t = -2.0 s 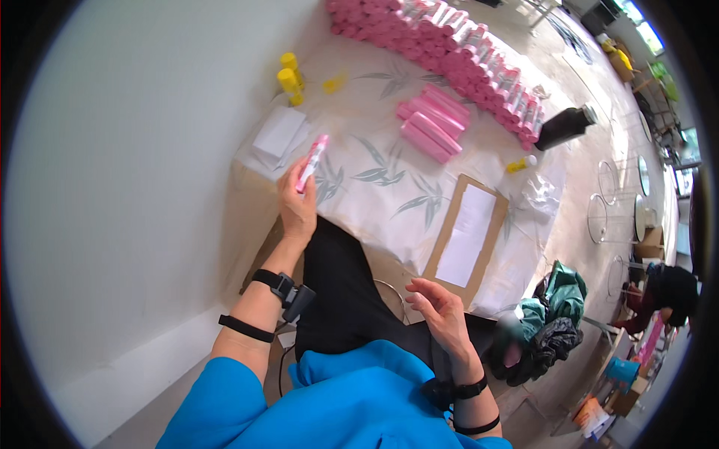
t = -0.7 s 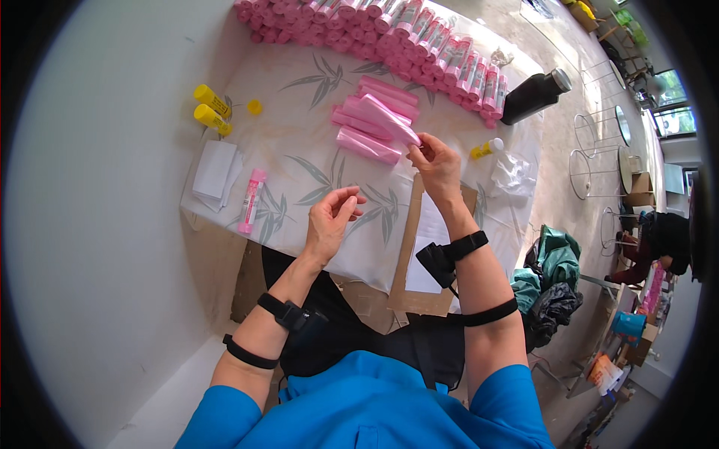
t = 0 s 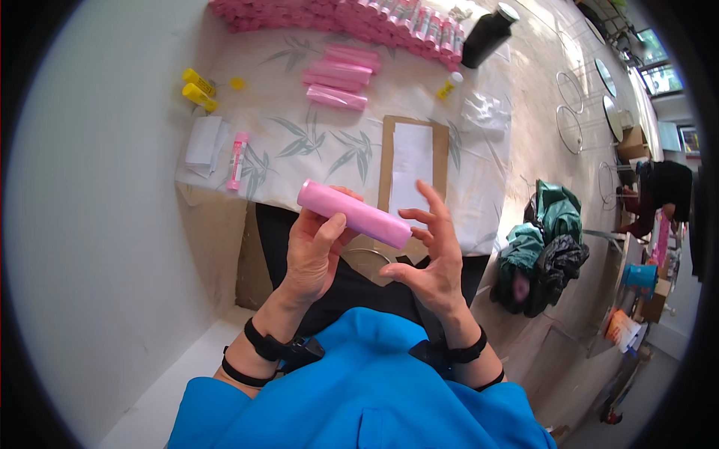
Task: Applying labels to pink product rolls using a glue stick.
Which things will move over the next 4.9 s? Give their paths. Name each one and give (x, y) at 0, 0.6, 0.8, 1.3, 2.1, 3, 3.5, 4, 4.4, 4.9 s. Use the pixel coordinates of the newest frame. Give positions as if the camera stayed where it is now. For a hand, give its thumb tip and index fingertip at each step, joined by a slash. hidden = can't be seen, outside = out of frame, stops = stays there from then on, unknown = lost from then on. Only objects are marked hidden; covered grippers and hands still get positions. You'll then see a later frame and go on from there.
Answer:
pink plastic roll: (354, 213) (384, 262) (399, 261) (395, 241) (408, 219) (412, 210) (411, 211) (409, 211) (410, 209) (412, 202)
left hand: (339, 215)/(341, 189) (388, 272)/(377, 240) (386, 265)/(399, 260) (384, 249)/(391, 240) (391, 210)/(386, 210) (402, 212)/(407, 202) (397, 214)/(403, 209) (396, 213)/(402, 209) (398, 216)/(405, 208) (399, 205)/(400, 195)
right hand: (382, 257)/(427, 190) (436, 257)/(418, 251) (427, 283)/(397, 267) (402, 260)/(399, 246) (430, 224)/(426, 215) (429, 208)/(431, 205) (421, 226)/(415, 226) (423, 228)/(410, 224) (435, 225)/(420, 218) (414, 227)/(411, 208)

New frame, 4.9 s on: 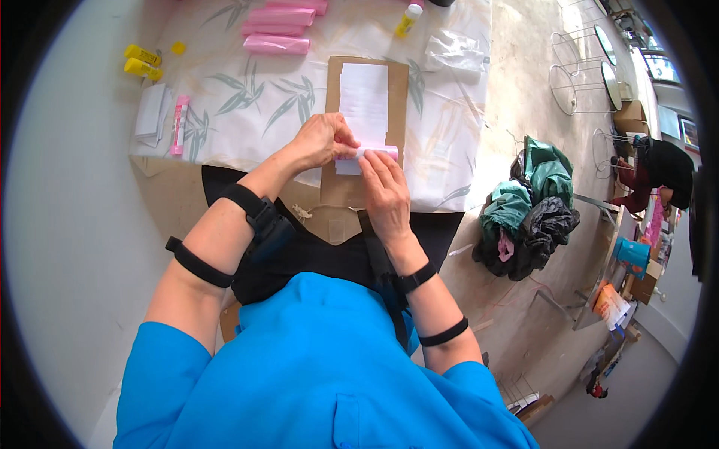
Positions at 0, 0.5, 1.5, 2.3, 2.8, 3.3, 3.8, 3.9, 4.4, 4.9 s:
pink plastic roll: (364, 152) (360, 145) (463, 94) (333, 231) (339, 246) (349, 243) (376, 251) (373, 260) (367, 283) (356, 274)
pink and white paper label: (364, 111) (364, 107) (445, 87) (344, 190) (349, 196) (360, 198) (378, 229) (376, 241) (368, 270) (357, 259)
left hand: (354, 156)/(355, 145) (346, 168)/(344, 157) (359, 179)/(358, 167) (307, 246)/(311, 194) (311, 226)/(305, 218) (272, 225)/(339, 218) (329, 300)/(357, 203) (331, 312)/(354, 196) (334, 356)/(346, 223) (328, 342)/(323, 194)
right hand: (369, 180)/(364, 158) (366, 162)/(364, 142) (450, 107)/(462, 95) (349, 266)/(338, 233) (342, 309)/(330, 295) (344, 272)/(331, 257) (360, 288)/(350, 262) (359, 292)/(357, 267) (361, 301)/(352, 287) (355, 291)/(330, 277)

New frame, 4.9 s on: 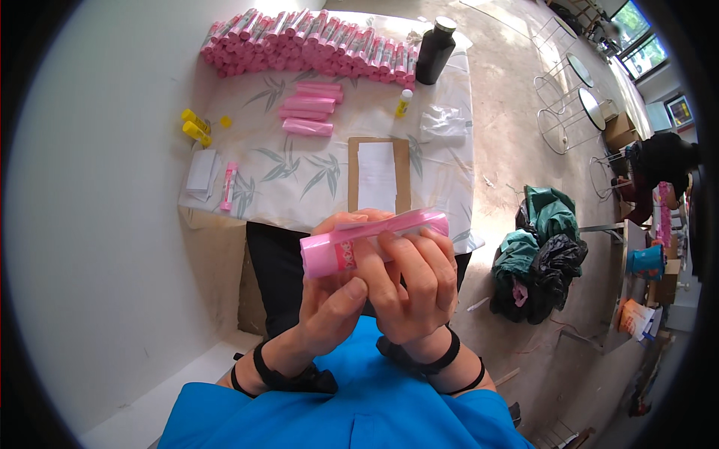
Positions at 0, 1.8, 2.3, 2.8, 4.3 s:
pink plastic roll: (374, 244) (341, 237) (350, 236) (369, 247) (378, 249)
pink and white paper label: (374, 236) (343, 234) (354, 230) (372, 239) (379, 248)
left hand: (358, 285)/(355, 206) (358, 249)/(336, 221) (343, 227)/(332, 214) (361, 241)/(345, 226) (378, 247)/(373, 228)
right hand: (374, 259)/(360, 241) (359, 243)/(366, 224) (362, 249)/(418, 207) (375, 259)/(387, 233) (391, 257)/(403, 239)

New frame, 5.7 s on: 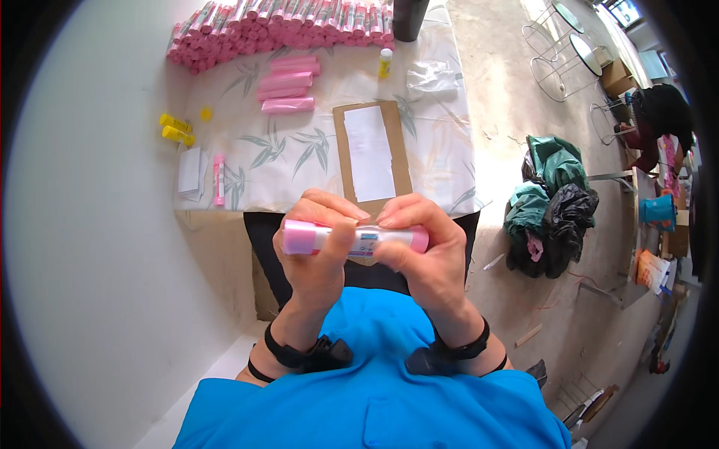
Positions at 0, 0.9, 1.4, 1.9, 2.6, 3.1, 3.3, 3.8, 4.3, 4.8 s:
pink plastic roll: (355, 239) (368, 214) (371, 204) (380, 220) (336, 225) (282, 243) (276, 241) (270, 242) (265, 241) (270, 235)
pink and white paper label: (358, 239) (366, 213) (374, 203) (382, 219) (338, 221) (283, 238) (276, 238) (272, 239) (267, 239) (272, 233)
left hand: (352, 231)/(345, 226) (319, 172)/(369, 165) (350, 171)/(380, 170) (365, 179)/(402, 194) (301, 191)/(361, 208) (258, 219)/(297, 228) (250, 218)/(286, 226) (246, 219)/(283, 229) (239, 220)/(280, 229) (249, 213)/(286, 225)
right hand: (369, 254)/(386, 224) (374, 233)/(387, 220) (384, 234)/(379, 230) (382, 264)/(381, 246) (378, 290)/(388, 281) (344, 282)/(369, 279) (329, 290)/(359, 283) (319, 280)/(340, 281) (314, 279)/(337, 279) (316, 273)/(337, 273)

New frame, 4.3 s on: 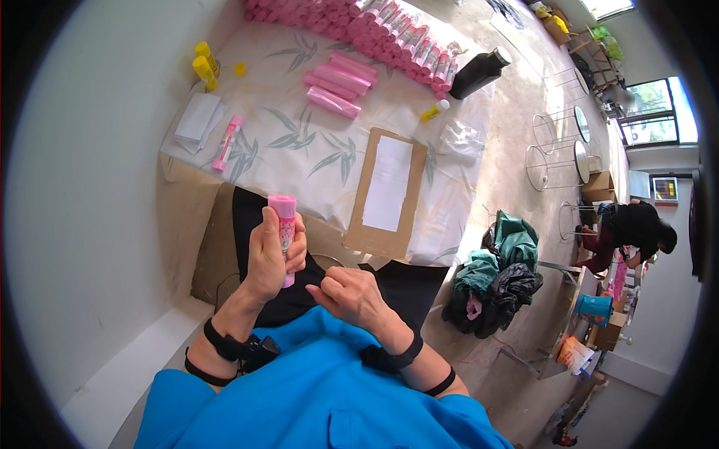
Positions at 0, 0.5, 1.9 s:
left hand: (263, 204)/(300, 229) (275, 201)/(305, 227) (281, 213)/(319, 233)

